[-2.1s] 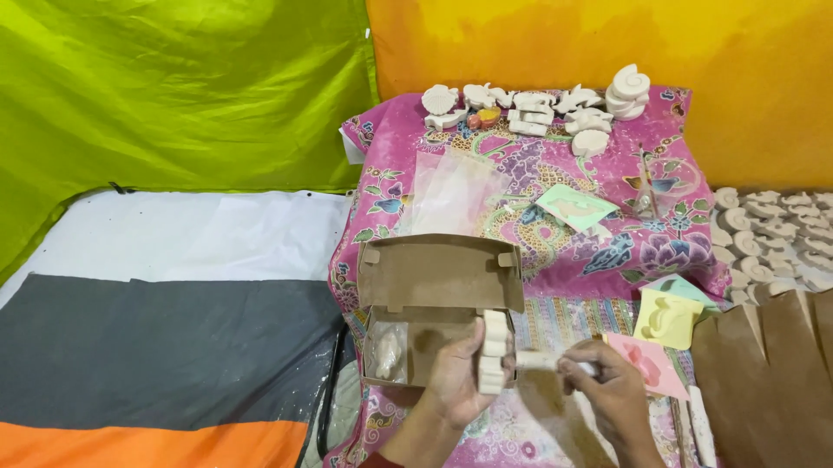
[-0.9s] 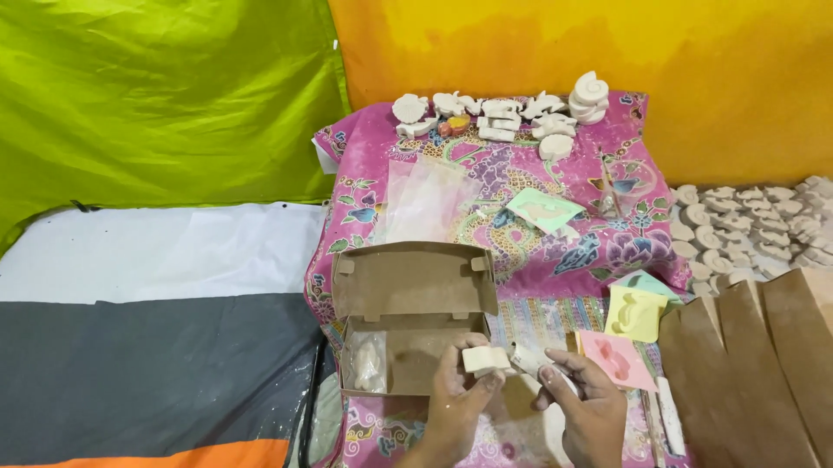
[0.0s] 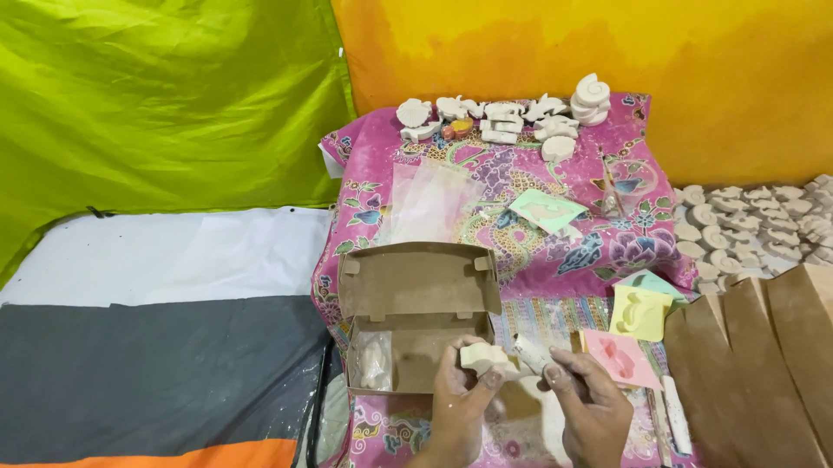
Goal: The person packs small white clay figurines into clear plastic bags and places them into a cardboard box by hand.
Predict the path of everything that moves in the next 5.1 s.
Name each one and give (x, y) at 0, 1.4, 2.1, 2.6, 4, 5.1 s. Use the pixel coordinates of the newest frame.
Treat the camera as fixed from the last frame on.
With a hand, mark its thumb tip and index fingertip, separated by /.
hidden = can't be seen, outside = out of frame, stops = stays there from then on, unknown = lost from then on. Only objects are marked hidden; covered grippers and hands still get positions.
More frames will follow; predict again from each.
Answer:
white clay figurine: (483, 356) (508, 360) (500, 377) (504, 380) (501, 349) (502, 357)
rolled white sandpaper strip: (535, 356) (504, 369) (524, 354) (525, 346) (481, 362) hidden
left hand: (502, 366)/(488, 349) (493, 351)/(508, 338) (491, 366)/(504, 350) (497, 371)/(511, 356) (478, 344)/(477, 313) (491, 349)/(505, 325)
right hand: (551, 375)/(556, 352) (516, 386)/(522, 366) (538, 380)/(540, 357) (540, 369)/(537, 349) (496, 389)/(496, 368) (509, 380)/(509, 367)

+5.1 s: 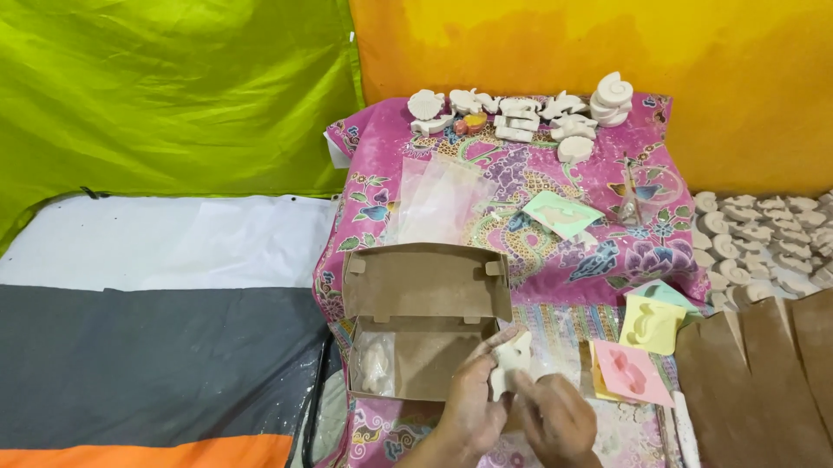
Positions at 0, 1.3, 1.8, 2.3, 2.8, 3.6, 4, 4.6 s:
white clay figurine: (509, 363) (513, 368) (508, 390) (512, 385) (510, 363) (492, 370) stops
rolled white sandpaper strip: hidden hidden (524, 355) (543, 347) (490, 375) hidden hidden (505, 365)
left hand: (499, 354)/(513, 330) (503, 357)/(521, 336) (514, 359)/(522, 355) (511, 359)/(526, 361) (498, 350)/(518, 368) (483, 347)/(517, 342) (486, 350)/(518, 347) (478, 337)/(497, 334)
right hand: (517, 388)/(518, 375) (516, 391)/(521, 378) (532, 383)/(534, 368) (552, 373)/(560, 352) (500, 407)/(504, 382) (492, 422)/(493, 399) (493, 417)/(494, 394) (529, 385)/(513, 371)

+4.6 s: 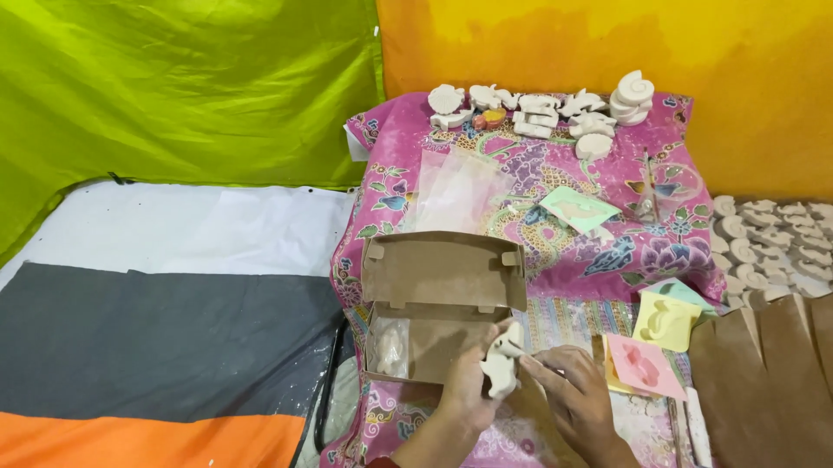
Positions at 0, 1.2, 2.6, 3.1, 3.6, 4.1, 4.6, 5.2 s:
white clay figurine: (501, 363) (515, 370) (512, 334) (553, 350) (531, 341) (558, 366) (536, 342) (540, 353)
left hand: (492, 327)/(511, 324) (517, 335)/(526, 351) (502, 309)/(506, 310) (560, 347)/(537, 336) (529, 328)/(533, 325) (560, 366)/(555, 374) (528, 318)/(534, 339) (555, 357)/(553, 360)
right hand: (542, 374)/(527, 359) (539, 393)/(535, 384) (559, 427)/(551, 370) (568, 355)/(560, 320) (536, 381)/(543, 351) (590, 332)/(567, 287) (541, 386)/(538, 372) (562, 341)/(536, 290)

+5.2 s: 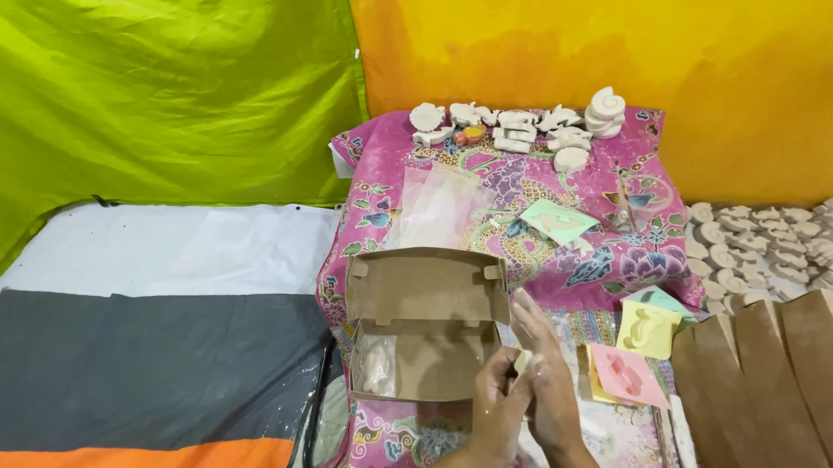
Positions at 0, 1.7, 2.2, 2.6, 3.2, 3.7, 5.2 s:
white clay figurine: (523, 363) (435, 333) (443, 348) (452, 380) (530, 386) (592, 398) (559, 374)
clear plastic bag: (449, 208) (447, 180) (508, 329) (505, 369) (503, 338) (507, 373) (505, 382)
left hand: (538, 365)/(535, 369) (445, 334)/(457, 317) (445, 328)/(471, 312) (457, 364)/(473, 342) (496, 383)/(510, 343) (491, 373)/(475, 363) (494, 382)/(495, 375)
right hand: (539, 351)/(515, 300) (460, 166)/(458, 168) (543, 336)/(528, 327) (546, 391)/(539, 372) (530, 399)/(517, 381) (547, 385)/(566, 392) (532, 383)/(526, 349)

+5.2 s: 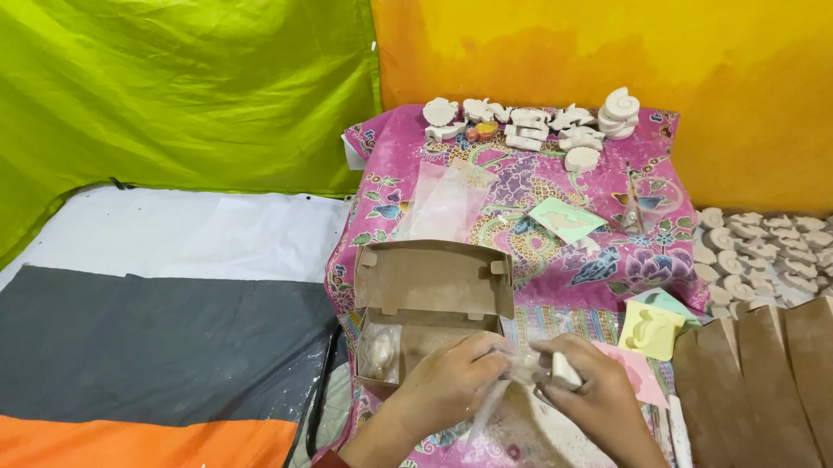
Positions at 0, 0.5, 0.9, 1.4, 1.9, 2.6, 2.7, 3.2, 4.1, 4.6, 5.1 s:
white clay figurine: (564, 372) (592, 360) (559, 343) (587, 331) (540, 327) (507, 314) (505, 319) (494, 327) (482, 339) (476, 345) (490, 362)
clear plastic bag: (510, 377) (502, 363) (497, 363) (506, 357) (509, 366) (508, 369) (508, 371) (487, 364) (498, 328) (501, 316) (538, 319)
left hand: (499, 376)/(500, 370) (488, 352)/(490, 345) (483, 341)/(480, 342) (473, 344)/(487, 328) (484, 357)/(505, 331) (486, 356)/(499, 340) (490, 355)/(501, 336) (468, 345)/(484, 316) (497, 312)/(515, 285) (493, 305)/(510, 288) (504, 380)/(498, 348)
right hand: (536, 380)/(531, 346) (576, 350)/(568, 322) (561, 356)/(552, 306) (569, 350)/(601, 310) (536, 349)/(573, 335) (505, 337)/(524, 294) (501, 338)/(516, 289) (497, 345)/(501, 320) (528, 323)/(539, 330) (499, 370)/(498, 312) (493, 390)/(509, 324)

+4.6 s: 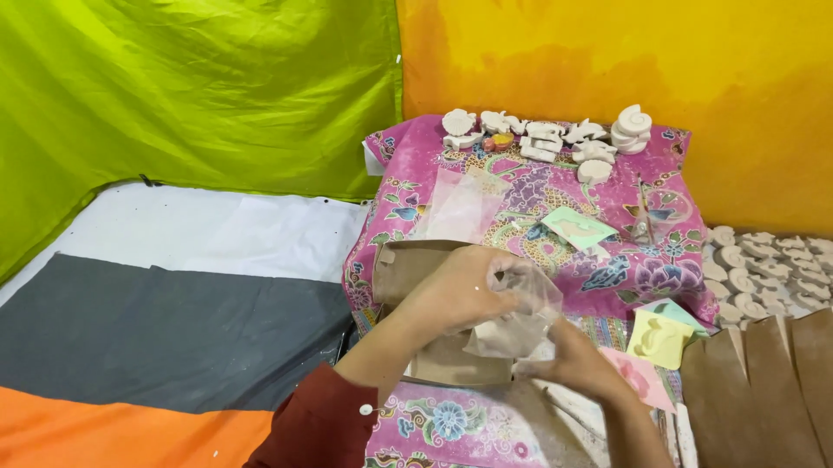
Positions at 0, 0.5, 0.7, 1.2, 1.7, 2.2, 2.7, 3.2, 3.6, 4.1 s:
white clay figurine: (492, 338) (505, 356) (490, 359) (455, 376) (464, 377) (552, 423) (551, 358) (566, 366) (564, 382) (561, 390)
clear plastic bag: (517, 312) (552, 316) (540, 324) (521, 373) (524, 371) (613, 405) (570, 388) (565, 398) (566, 415) (562, 413)
left hand: (512, 296)/(528, 283) (518, 371)/(513, 343) (500, 368)/(500, 363) (465, 390)/(465, 383) (473, 390)/(469, 389) (560, 444)/(556, 421) (541, 388)/(562, 374) (534, 443)/(548, 431) (535, 431)/(532, 407) (535, 460)/(545, 429)
right hand: (512, 366)/(512, 311) (507, 382)/(522, 323) (512, 379)/(534, 340) (612, 365)/(607, 368) (605, 325)/(595, 290) (582, 421)/(576, 415) (575, 388)/(567, 362) outside/(572, 427) (597, 454)/(610, 445) outside/(574, 443)

